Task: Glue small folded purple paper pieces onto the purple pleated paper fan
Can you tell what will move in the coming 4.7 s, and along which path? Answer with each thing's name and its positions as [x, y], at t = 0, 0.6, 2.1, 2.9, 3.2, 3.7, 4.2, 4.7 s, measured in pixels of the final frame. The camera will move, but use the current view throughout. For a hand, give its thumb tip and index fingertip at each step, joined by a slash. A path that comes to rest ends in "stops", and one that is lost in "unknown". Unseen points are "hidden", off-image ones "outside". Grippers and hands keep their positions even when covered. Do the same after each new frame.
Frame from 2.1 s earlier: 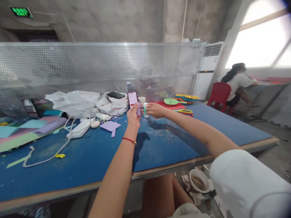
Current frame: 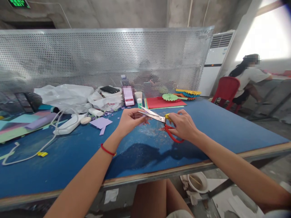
small purple paper strip: [144, 114] [145, 114] [146, 115] [141, 114] [143, 115] [142, 128] [146, 117] [147, 117]
red and yellow scissors: [165, 121] [167, 120] [167, 120] [173, 109] stops
left hand: [152, 119]/[148, 114] [151, 118]/[148, 114] [150, 118]/[149, 114] [150, 122]/[145, 114] [150, 120]/[144, 108] [151, 122]/[149, 108] [148, 116]/[146, 117] [148, 116]/[145, 118]
right hand: [162, 126]/[170, 124] [162, 123]/[173, 123] [164, 121]/[173, 123] [150, 104]/[151, 109] [144, 120]/[142, 109] [144, 120]/[146, 122] [147, 114]/[151, 117] [147, 114]/[151, 117]

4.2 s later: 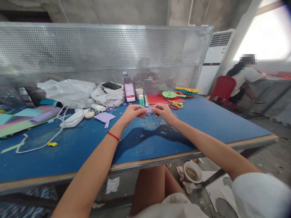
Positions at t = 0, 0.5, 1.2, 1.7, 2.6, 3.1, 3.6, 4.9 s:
small purple paper strip: [149, 111] [149, 111] [146, 106] [147, 106] [146, 105] [147, 105] [146, 104] [148, 106]
left hand: [150, 110]/[148, 111] [151, 110]/[147, 112] [149, 106]/[148, 110] [147, 107]/[147, 108] [146, 107]/[146, 107] [146, 107]/[146, 107] [146, 106]/[146, 107] [150, 108]/[148, 110]
right hand: [150, 108]/[152, 112] [150, 108]/[153, 112] [148, 105]/[150, 111] [146, 112]/[150, 112] [147, 112]/[149, 111] [147, 112]/[150, 111] [148, 111]/[150, 110] [153, 101]/[154, 106]

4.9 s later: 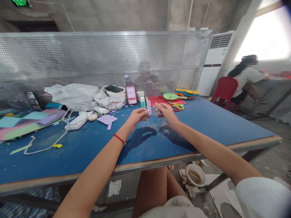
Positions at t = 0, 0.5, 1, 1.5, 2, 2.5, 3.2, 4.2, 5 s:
small purple paper strip: [149, 108] [153, 111] [154, 110] [154, 112] [154, 110] [155, 109] [154, 109] [152, 110] [146, 112]
left hand: [151, 110]/[149, 112] [157, 117]/[152, 118] [156, 113]/[152, 119] [157, 116]/[151, 120] [155, 115]/[149, 118] [155, 114]/[149, 118] [156, 114]/[150, 118] [150, 110]/[151, 108] [151, 118]/[152, 113]
right hand: [154, 104]/[155, 108] [152, 107]/[154, 111] [155, 103]/[157, 110] [153, 104]/[157, 111] [150, 112]/[152, 113] [148, 113]/[152, 113] [149, 113]/[149, 112] [145, 118]/[147, 119] [149, 117]/[148, 119]

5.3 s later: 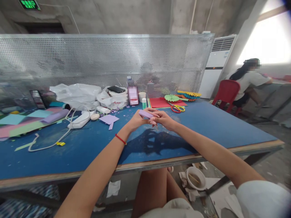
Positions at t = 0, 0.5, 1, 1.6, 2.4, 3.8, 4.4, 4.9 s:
left hand: [156, 124]/[157, 116] [155, 119]/[155, 113] [155, 118]/[155, 112] [155, 117]/[154, 114] [155, 118]/[155, 112] stops

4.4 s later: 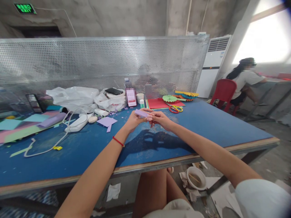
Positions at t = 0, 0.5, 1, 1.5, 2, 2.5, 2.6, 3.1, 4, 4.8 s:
left hand: [152, 120]/[152, 113] [152, 120]/[152, 112] [152, 120]/[152, 112] [152, 120]/[152, 112] [152, 117]/[151, 112] [150, 115]/[150, 113] stops

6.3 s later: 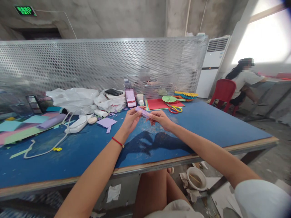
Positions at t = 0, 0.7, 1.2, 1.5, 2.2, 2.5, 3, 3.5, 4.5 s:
small purple paper strip: [143, 112] [143, 111] [133, 118] [144, 141] [141, 138] [140, 138] [140, 140] stops
green and white glue stick: [141, 104] [141, 104] [141, 104] [140, 105] hidden hidden hidden [128, 140] [130, 139]
left hand: [142, 112]/[143, 108] [146, 111]/[147, 109] [136, 113]/[137, 114] [141, 141]/[141, 129] [136, 138]/[139, 136] [138, 138]/[140, 139] [138, 141]/[140, 138] [139, 143]/[136, 141] [137, 142]/[136, 142]
right hand: [148, 115]/[148, 121] [148, 115]/[147, 120] [144, 108]/[146, 107] unknown

